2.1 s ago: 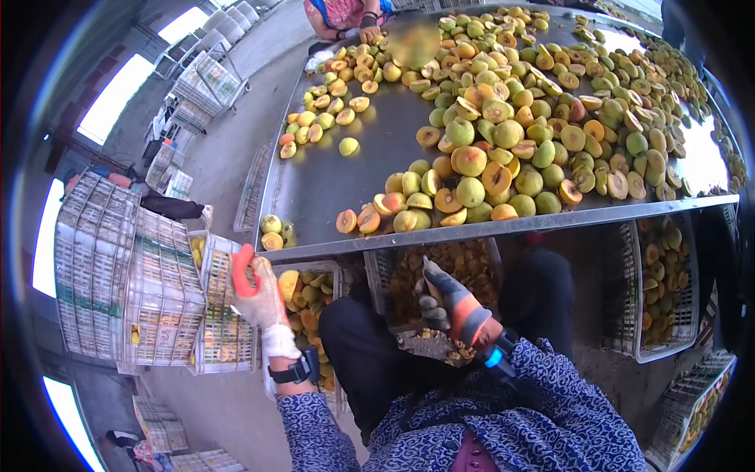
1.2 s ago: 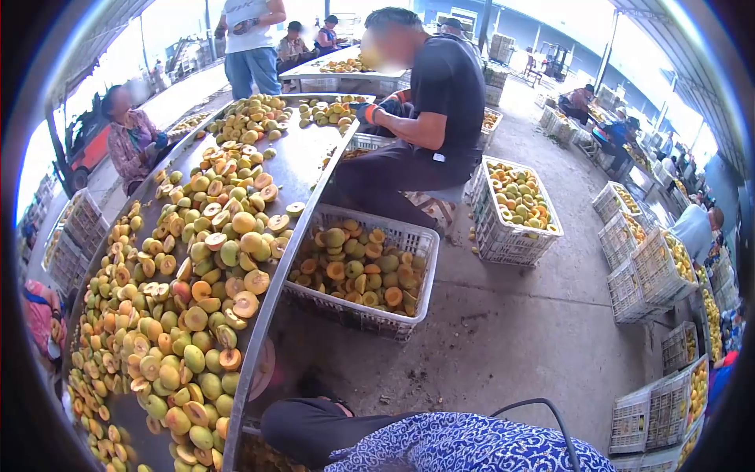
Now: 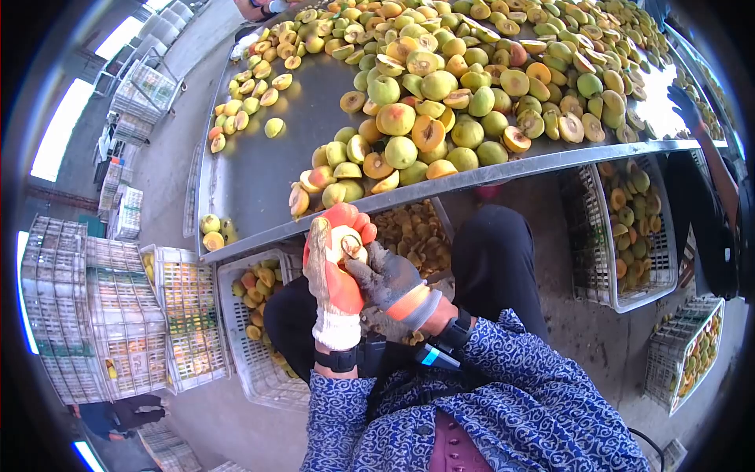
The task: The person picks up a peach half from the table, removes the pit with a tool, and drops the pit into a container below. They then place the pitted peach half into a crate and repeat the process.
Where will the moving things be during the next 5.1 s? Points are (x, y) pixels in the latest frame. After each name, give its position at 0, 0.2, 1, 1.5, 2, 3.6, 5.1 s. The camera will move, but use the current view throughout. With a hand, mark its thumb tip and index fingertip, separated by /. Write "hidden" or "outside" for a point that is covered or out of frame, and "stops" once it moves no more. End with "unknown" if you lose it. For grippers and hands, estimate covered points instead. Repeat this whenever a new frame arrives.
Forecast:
small pitting tool: (353, 249) (360, 246) (404, 216) (357, 250) (356, 255) hidden (371, 245)
peach half: (343, 244) (349, 242) (374, 231) (347, 246) (349, 249) hidden (380, 226)
left hand: (318, 226)/(342, 211) (319, 224)/(345, 206) (380, 239)/(369, 206) (334, 235)/(327, 215) (335, 236)/(330, 219) unknown
right hand: (347, 273)/(349, 257) (352, 258)/(354, 255) (382, 218)/(381, 221) (351, 263)/(361, 262) (346, 271)/(358, 270) unknown

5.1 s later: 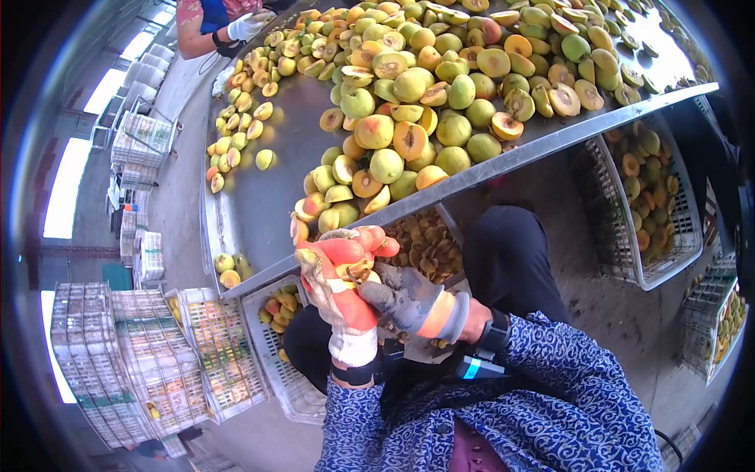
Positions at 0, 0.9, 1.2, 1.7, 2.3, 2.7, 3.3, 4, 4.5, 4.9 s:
small pitting tool: (363, 275) (361, 263) (367, 261) (364, 261) (362, 260) (360, 260) (368, 269) (377, 282) (352, 276) (371, 281)
peach half: (353, 269) (359, 255) (365, 252) (359, 253) (352, 254) (348, 255) (357, 266) (232, 324) hidden hidden
peach half: (303, 210) (303, 210) (303, 210) (303, 210) (303, 210) (303, 210) (303, 210) (303, 210) (303, 213) (283, 226)
left hand: (301, 253)/(354, 247) (317, 246)/(358, 232) (331, 244)/(368, 232) (351, 231)/(373, 230) (343, 258)/(365, 250) (313, 220)/(346, 231) (338, 243)/(365, 242) (207, 304)/(227, 295) (306, 228)/(295, 201) (289, 242)/(270, 208)
right hand: (366, 304)/(350, 291) (356, 282)/(349, 260) (354, 278)/(341, 255) (362, 266)/(370, 296) (362, 281)/(373, 309) (361, 273)/(361, 287) (357, 277)/(360, 300) (369, 264)/(363, 289) (352, 276)/(348, 299) (355, 254)/(350, 262)

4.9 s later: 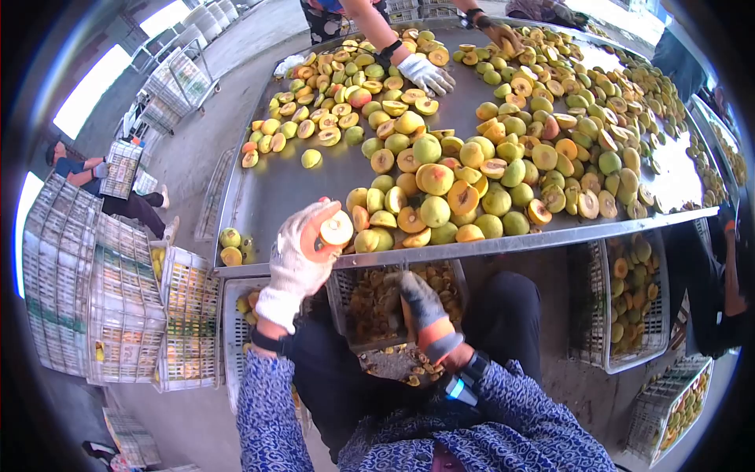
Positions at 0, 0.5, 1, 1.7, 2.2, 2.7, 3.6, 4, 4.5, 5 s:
small pitting tool: (403, 304) (421, 275) (413, 285) (373, 306) (373, 314) (373, 317) (375, 308) (383, 307) (391, 307) (396, 280)
peach half: (335, 229) (388, 289) (392, 290) (363, 300) (367, 307) (368, 311) (382, 298) (393, 307) hidden hidden
left hand: (338, 246)/(339, 208) (374, 293)/(380, 259) (380, 287)/(386, 264) (337, 286)/(362, 266) (351, 293)/(372, 279) (349, 295)/(372, 281) (370, 278)/(387, 276) (388, 294)/(405, 295) (269, 284)/(263, 275) (338, 235)/(339, 218)
right hand: (400, 277)/(386, 283) (397, 291)/(397, 268) (393, 297)/(392, 280) (371, 324)/(370, 317) (369, 332)/(371, 322) (370, 326)/(365, 319) (374, 316)/(360, 325) (390, 324)/(401, 350) (391, 301)/(387, 327) (392, 289)/(386, 301)

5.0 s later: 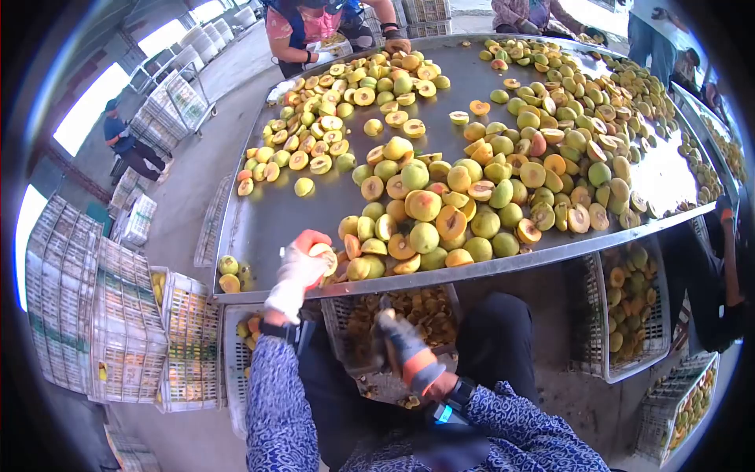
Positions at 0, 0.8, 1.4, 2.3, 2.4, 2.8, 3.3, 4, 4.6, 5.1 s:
small pitting tool: (386, 307) (382, 336) (366, 345) (376, 343) (377, 344) (381, 350) (363, 366) (389, 320) (391, 319) (391, 311)
peach half: (322, 258) (350, 333) (360, 341) (376, 330) (378, 331) (374, 331) (350, 345) hidden hidden hidden
peach half: hidden (350, 229) (350, 229) (350, 229) (350, 229) (350, 229) (350, 229) (348, 225) (308, 236) (359, 311)
left hand: (330, 263)/(331, 247) (322, 312)/(344, 300) (327, 318)/(356, 315) (371, 324)/(377, 314) (365, 322)/(379, 313) (358, 307)/(383, 314) (313, 312)/(343, 317) (333, 232)/(346, 211) (309, 244)/(309, 222) (329, 285)/(349, 262)
right hand: (383, 316)/(377, 328) (374, 345)/(372, 344) (360, 361)/(358, 351) (364, 361)/(358, 356) (370, 355)/(366, 363) (380, 336)/(387, 365) (363, 354)/(369, 381) (390, 319)/(382, 343) (391, 320)/(383, 343) (389, 318)/(383, 334)

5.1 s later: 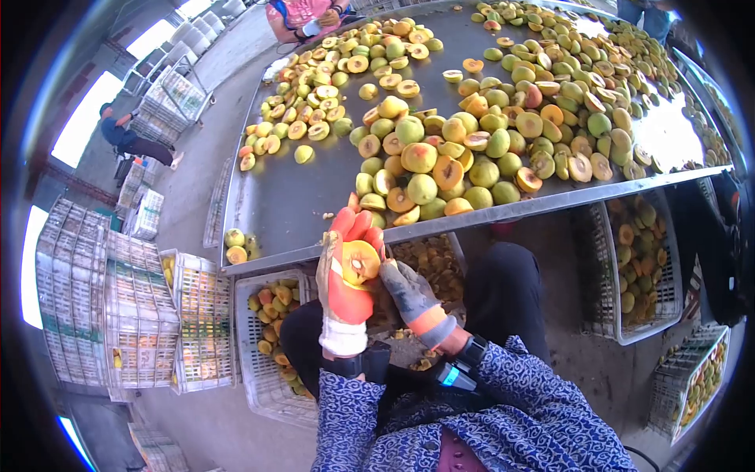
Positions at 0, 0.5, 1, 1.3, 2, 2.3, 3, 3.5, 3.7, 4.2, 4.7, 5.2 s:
small pitting tool: (388, 258) (411, 254) (374, 284) (372, 288) (366, 297) (369, 289) (388, 289) (398, 293) (389, 285) (389, 277) (373, 286) (396, 265)
peach half: (357, 262) (380, 259) (363, 277) (366, 281) (366, 290) (371, 280) (390, 269) (253, 301) hidden hidden hidden hidden
peach half: hidden hidden hidden hidden hidden hidden hidden hidden hidden (372, 189) (311, 208) (333, 269)
left hand: (324, 234)/(344, 212) (344, 256)/(357, 223) (324, 265)/(354, 244) (325, 267)/(358, 252) (341, 262)/(377, 262) (342, 261)/(373, 252) (381, 255)/(400, 254) (231, 270)/(223, 257) (313, 197)/(301, 174) (383, 189)/(381, 173) (298, 194)/(305, 180) (315, 247)/(320, 232)
right hand: (386, 265)/(382, 283) (393, 263)/(395, 266) (373, 305)/(364, 288) (371, 311)/(361, 299) (369, 297)/(369, 326) (373, 293)/(362, 310) (386, 280)/(393, 317) (392, 275)/(389, 297) (388, 275)/(380, 301) (388, 279)/(379, 302) (365, 296)/(360, 279) (382, 274)/(383, 282)

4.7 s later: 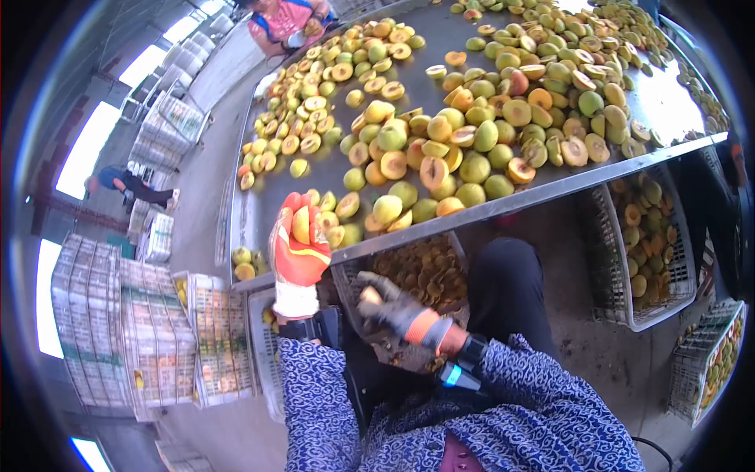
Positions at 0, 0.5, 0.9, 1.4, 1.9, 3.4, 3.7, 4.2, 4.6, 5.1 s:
small pitting tool: (369, 294) (385, 273) (379, 275) (371, 282) (364, 298) (370, 308) (369, 305) (367, 299) (366, 295) (363, 292)
peach half: (302, 224) (328, 281) (364, 277) (346, 287) (355, 296) (366, 294) (362, 307) (359, 306) (358, 283) (368, 279)
left hand: (288, 212)/(294, 198) (309, 261)/(312, 247) (338, 263)/(370, 248) (319, 272)/(337, 257) (327, 279)/(351, 268) (334, 278)/(370, 279) (355, 295)/(374, 292) (344, 296)/(364, 288) (323, 271)/(360, 265) (335, 263)/(375, 268)
right hand: (361, 305)/(357, 287) (372, 283)/(375, 290) (367, 293)/(371, 277) (373, 291)/(370, 297) (370, 322)/(357, 308) (373, 334)/(358, 319) (370, 328)/(369, 340) (376, 346)/(353, 329) (370, 323)/(356, 308) (375, 320)/(366, 314)

